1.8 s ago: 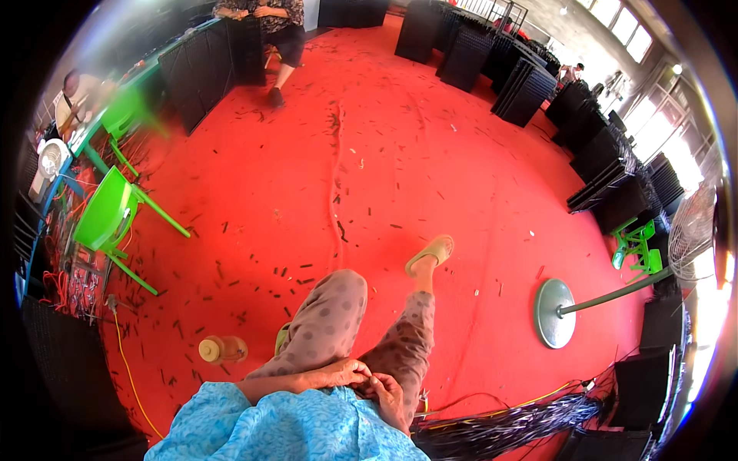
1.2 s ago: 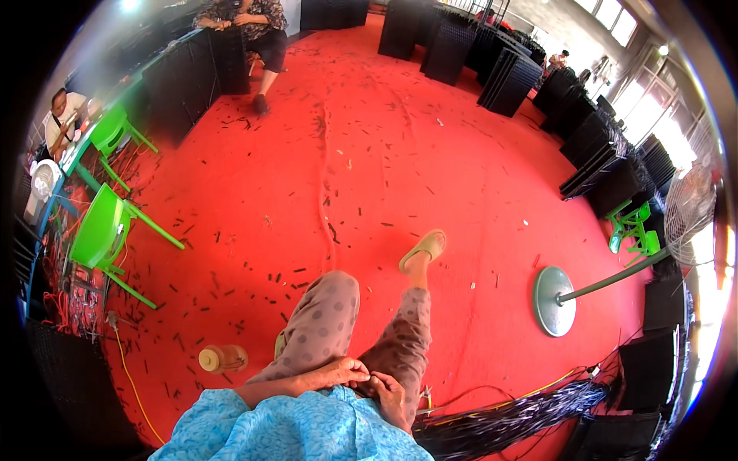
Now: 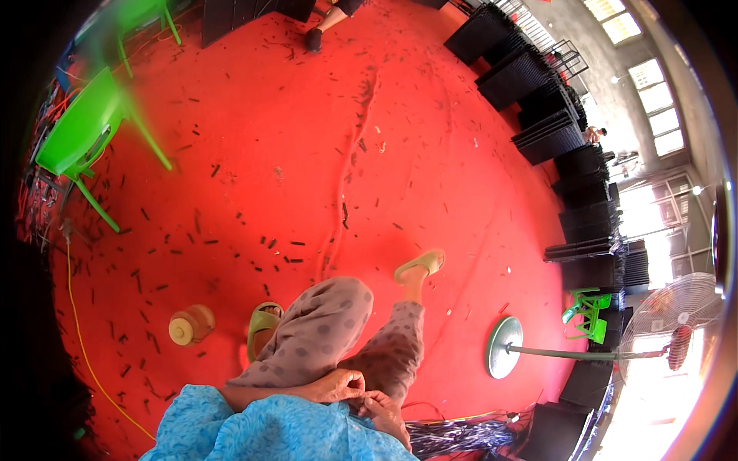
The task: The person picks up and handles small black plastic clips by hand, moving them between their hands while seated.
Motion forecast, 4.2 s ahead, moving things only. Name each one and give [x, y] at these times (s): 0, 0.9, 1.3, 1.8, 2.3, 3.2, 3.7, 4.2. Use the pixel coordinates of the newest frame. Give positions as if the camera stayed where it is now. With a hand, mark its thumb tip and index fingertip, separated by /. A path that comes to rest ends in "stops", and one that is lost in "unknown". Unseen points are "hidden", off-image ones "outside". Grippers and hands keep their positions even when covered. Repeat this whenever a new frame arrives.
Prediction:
right hand: [367, 397]/[362, 394] [375, 389]/[368, 383] [366, 389]/[363, 377] [355, 385]/[350, 372] [362, 383]/[354, 375] [362, 388]/[352, 382] stops

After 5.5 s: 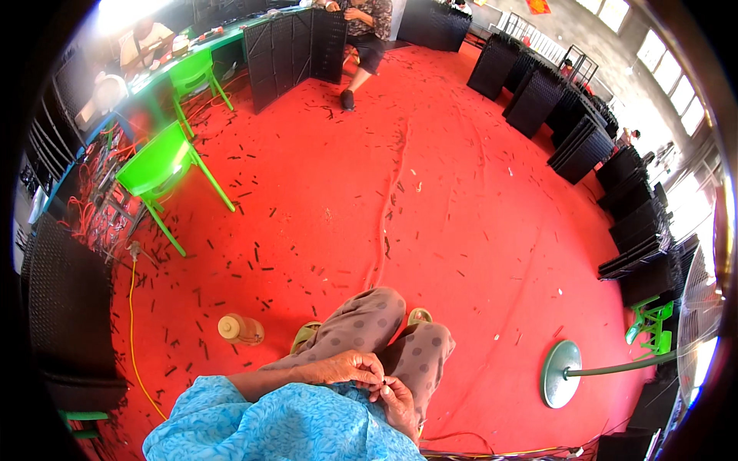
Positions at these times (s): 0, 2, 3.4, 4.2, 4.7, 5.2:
small black plastic clip: [382, 384] [374, 384] [387, 308] [381, 312] [389, 317] [394, 267]
left hand: [378, 378]/[377, 379] [376, 383]/[377, 379] [334, 319]/[325, 318] [312, 330]/[303, 332] [325, 328]/[314, 328] [317, 331]/[307, 331]
right hand: [385, 387]/[380, 381] [374, 385]/[364, 387] [395, 308]/[391, 302] [394, 300]/[378, 310] [399, 313]/[389, 313] [404, 254]/[391, 263]

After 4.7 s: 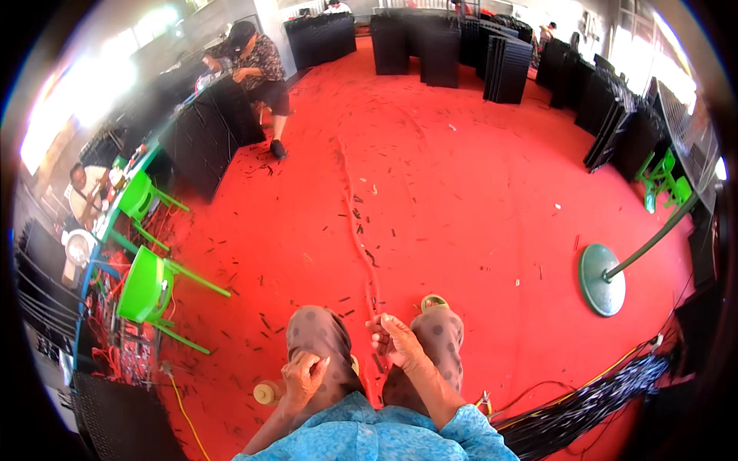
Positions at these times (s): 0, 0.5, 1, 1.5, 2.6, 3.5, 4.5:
small black plastic clip: [379, 323] [356, 278] [347, 273] hidden [391, 240] hidden hidden
left hand: [327, 358]/[317, 363] [322, 364]/[314, 368] [323, 358]/[315, 363] [330, 355]/[321, 361] [326, 354]/[318, 359] [313, 352]/[321, 353] [306, 371]/[312, 370]
right hand: [387, 315]/[379, 319] [357, 262]/[353, 275] [340, 270]/[340, 271] [358, 250]/[354, 258] [394, 230]/[391, 231] [368, 262]/[365, 265] [343, 350]/[335, 356]

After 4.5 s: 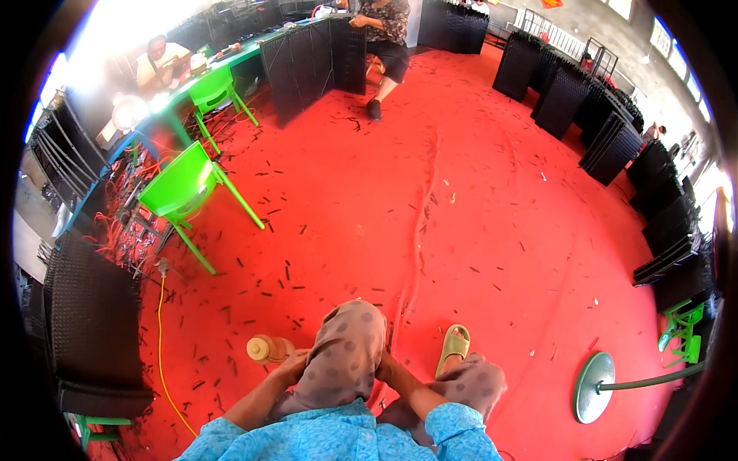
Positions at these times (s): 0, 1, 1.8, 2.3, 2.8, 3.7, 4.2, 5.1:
left hand: [316, 347]/[323, 348] [306, 331]/[311, 336] [347, 318]/[350, 322] [354, 324]/[354, 327] [387, 268]/[383, 271] [387, 292]/[380, 290] stops
right hand: [358, 339]/[347, 341] [372, 318]/[359, 317] [419, 287]/[413, 294] [451, 262]/[442, 268] [459, 262]/[456, 260] [476, 263]/[473, 259] stops

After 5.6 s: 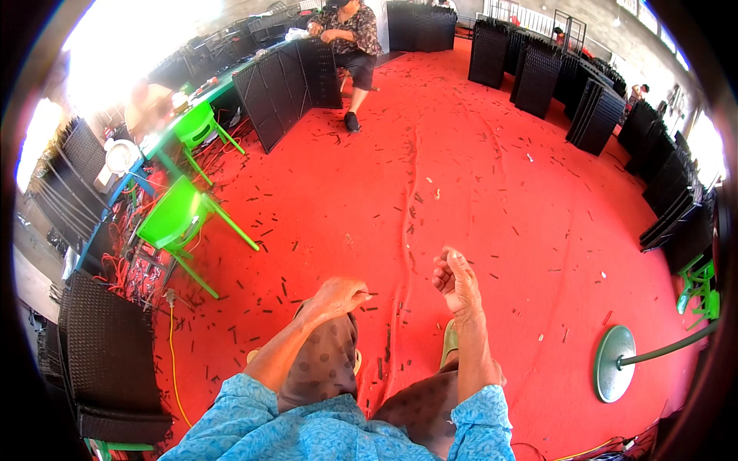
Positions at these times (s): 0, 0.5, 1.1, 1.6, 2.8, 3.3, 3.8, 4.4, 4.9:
small black plastic clip: [444, 257] [447, 258] [450, 259] [453, 260] [461, 254] [455, 257] stops

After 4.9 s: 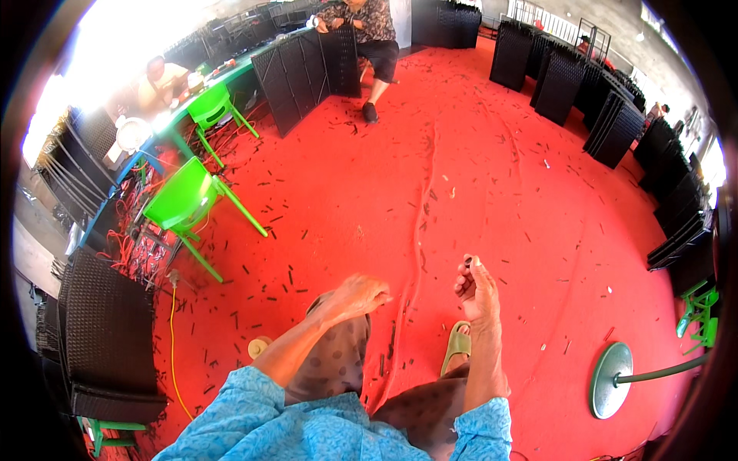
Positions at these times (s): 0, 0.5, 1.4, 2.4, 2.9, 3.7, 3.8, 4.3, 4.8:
left hand: [388, 296]/[382, 292] [387, 295]/[382, 292] [389, 296]/[385, 292] [393, 296]/[387, 292] [397, 290]/[391, 288] [490, 442]/[505, 423] outside/[500, 442] outside outside

